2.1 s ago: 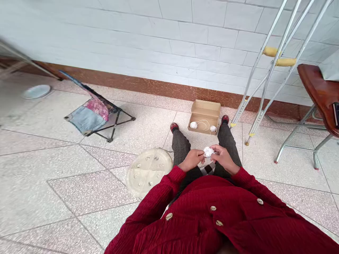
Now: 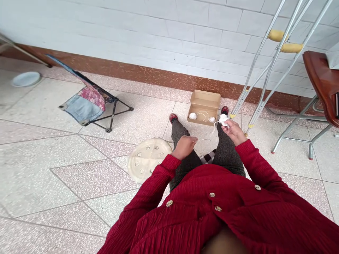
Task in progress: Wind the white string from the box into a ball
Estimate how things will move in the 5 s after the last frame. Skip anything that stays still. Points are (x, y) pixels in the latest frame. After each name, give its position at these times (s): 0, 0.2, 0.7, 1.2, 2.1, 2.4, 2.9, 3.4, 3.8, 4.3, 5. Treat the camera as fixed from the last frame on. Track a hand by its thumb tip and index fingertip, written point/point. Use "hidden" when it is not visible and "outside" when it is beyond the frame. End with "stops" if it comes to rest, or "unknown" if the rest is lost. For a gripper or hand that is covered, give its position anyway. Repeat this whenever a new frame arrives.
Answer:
white ball of string: (224, 120) (220, 119) (213, 123) (211, 128) (205, 148) (207, 139) (208, 142) (207, 142) (207, 140) (208, 141) (206, 145)
left hand: (196, 143)/(197, 144) (201, 129)/(204, 125) (210, 135)/(210, 140) (204, 140)/(201, 144) (204, 141)/(203, 145) (204, 141)/(204, 148) (206, 146)/(204, 149) (203, 144)/(203, 150) (204, 149)/(201, 153) (206, 139)/(204, 146) (205, 137)/(203, 144)
right hand: (222, 122)/(224, 121) (220, 122)/(222, 119) (213, 126)/(215, 124) (211, 132)/(212, 129) (207, 151)/(205, 147) (208, 143)/(208, 140) (206, 146)/(206, 141) (205, 146)/(207, 141) (207, 142)/(208, 139) (208, 145)/(209, 137) (206, 150)/(206, 145)

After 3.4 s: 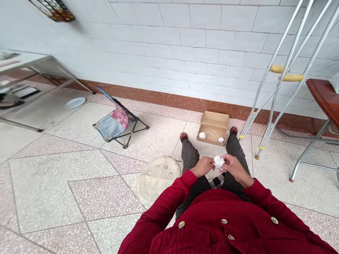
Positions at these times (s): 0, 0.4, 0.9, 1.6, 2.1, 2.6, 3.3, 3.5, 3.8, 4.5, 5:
white ball of string: (218, 162) (218, 159) (220, 161) (218, 165) (218, 160) (226, 145) (222, 154) (224, 148) (215, 166) (220, 152) (224, 146)
left hand: (214, 164)/(214, 170) (215, 169)/(212, 174) (217, 158)/(215, 166) (216, 157)/(214, 163) (217, 165)/(214, 171) (222, 166)/(217, 174) (219, 160)/(217, 168) (221, 169)/(216, 175) (217, 155)/(215, 160) (217, 162)/(214, 167) (220, 155)/(218, 162)
right hand: (217, 166)/(219, 161) (218, 162)/(219, 159) (220, 166)/(220, 156) (218, 170)/(218, 165) (219, 163)/(218, 159) (225, 148)/(228, 146) (221, 156)/(223, 148) (223, 151)/(224, 146) (216, 171)/(214, 164) (220, 156)/(221, 152) (223, 149)/(225, 140)

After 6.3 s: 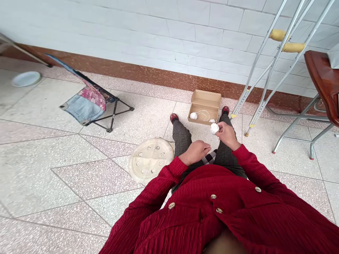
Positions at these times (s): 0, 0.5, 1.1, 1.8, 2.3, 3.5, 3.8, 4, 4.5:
white ball of string: (215, 128) (210, 145) (206, 151) (215, 129) (208, 138) (210, 139) (213, 133) (215, 131) (216, 126)
left hand: (210, 149)/(206, 155) (209, 138)/(206, 145) (206, 144)/(205, 149) (211, 149)/(206, 156) (208, 130)/(207, 135) (209, 132)/(207, 138) (213, 142)/(210, 149) (210, 145)/(205, 153) (207, 146)/(203, 151)
right hand: (215, 133)/(215, 128) (210, 151)/(211, 143) (209, 153)/(206, 148) (215, 132)/(216, 128) (208, 143)/(209, 136) (209, 144)/(210, 137) (213, 136)/(212, 126) (215, 135)/(215, 127) (214, 129)/(217, 123)

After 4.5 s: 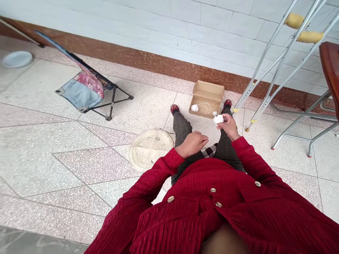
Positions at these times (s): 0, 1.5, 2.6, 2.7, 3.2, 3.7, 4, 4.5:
white ball of string: (218, 120) (209, 138) (226, 124) (227, 121) (217, 123) (216, 129) (223, 116) (226, 112)
left hand: (208, 140)/(204, 145) (209, 133)/(206, 137) (215, 126)/(212, 133) (216, 129)/(213, 136) (210, 134)/(205, 141) (213, 130)/(213, 135) (216, 131)/(216, 136) (215, 137)/(215, 143)
right hand: (216, 124)/(219, 117) (211, 142)/(210, 134) (225, 131)/(226, 118) (226, 126)/(228, 115) (216, 127)/(218, 120) (217, 133)/(217, 126) (223, 118)/(224, 116) (224, 115)/(230, 110)

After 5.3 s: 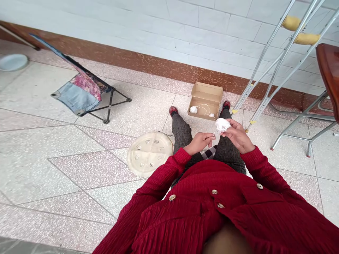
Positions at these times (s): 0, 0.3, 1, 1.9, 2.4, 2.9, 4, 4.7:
white ball of string: (222, 125) (216, 126) (219, 120) (222, 124) (216, 143) (213, 143) (223, 121) (212, 137)
left hand: (215, 137)/(212, 145) (213, 141)/(209, 148) (215, 143)/(210, 151) (213, 146)/(207, 154) (211, 137)/(206, 145) (208, 141)/(205, 146) (212, 136)/(207, 143) (209, 131)/(206, 137)
right hand: (223, 131)/(223, 123) (216, 131)/(219, 125) (220, 124)/(223, 119) (222, 130)/(226, 123) (218, 147)/(217, 140) (212, 147)/(212, 140) (224, 123)/(222, 119) (213, 142)/(213, 135)

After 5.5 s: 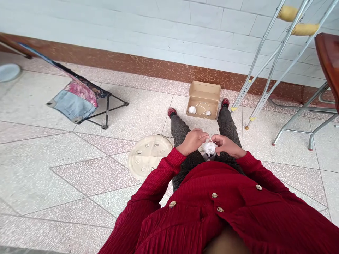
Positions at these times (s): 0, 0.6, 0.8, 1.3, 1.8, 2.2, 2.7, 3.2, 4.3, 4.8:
white ball of string: (210, 148) (216, 136) (213, 151) (228, 132) (217, 141) (222, 134) (212, 145) (225, 122) (218, 142) (216, 137)
left hand: (209, 136)/(205, 143) (210, 143)/(206, 149) (206, 140)/(205, 144) (214, 138)/(213, 143) (211, 141)/(211, 144) (212, 140)/(209, 147) (206, 138)/(204, 143) (214, 143)/(210, 152) (210, 139)/(207, 146) (211, 145)/(209, 149)
right hand: (213, 153)/(211, 145) (216, 140)/(214, 134) (216, 154)/(212, 147) (231, 138)/(223, 122) (218, 145)/(215, 137) (222, 139)/(221, 128) (215, 150)/(213, 141) (224, 127)/(224, 119) (219, 148)/(215, 137) (218, 142)/(216, 134)

